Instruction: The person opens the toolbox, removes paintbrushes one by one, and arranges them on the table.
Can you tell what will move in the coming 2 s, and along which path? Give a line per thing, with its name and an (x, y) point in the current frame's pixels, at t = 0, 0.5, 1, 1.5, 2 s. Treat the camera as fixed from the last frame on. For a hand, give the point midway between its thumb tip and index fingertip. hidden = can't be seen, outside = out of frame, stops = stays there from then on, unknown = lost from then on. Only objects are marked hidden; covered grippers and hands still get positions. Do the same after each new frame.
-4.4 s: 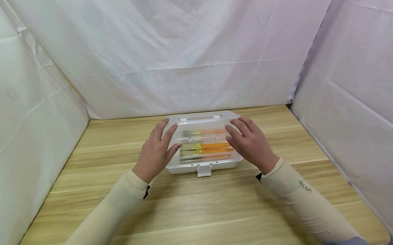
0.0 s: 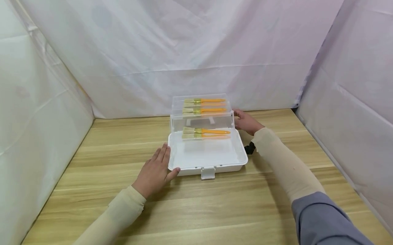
left hand: (174, 159) (178, 161) (195, 171) unknown

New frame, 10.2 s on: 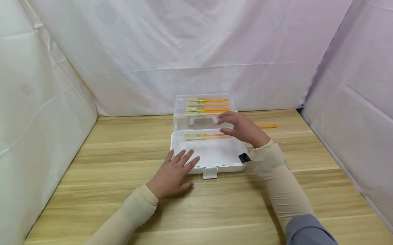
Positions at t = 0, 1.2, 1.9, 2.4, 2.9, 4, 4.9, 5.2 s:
orange-handled paintbrush: (208, 136) (208, 136) (208, 134) (209, 134) (209, 133) (212, 128) (235, 123) (247, 124)
right hand: (220, 129) (211, 134) (211, 134) (211, 135) (211, 135) (213, 130) (239, 124) (249, 124)

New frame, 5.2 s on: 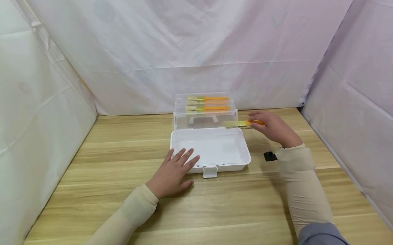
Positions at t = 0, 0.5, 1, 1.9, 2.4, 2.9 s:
orange-handled paintbrush: (247, 123) (260, 126) (262, 129) (263, 134) stops
right hand: (250, 123) (264, 127) (266, 131) (265, 135) (265, 135) (262, 122)

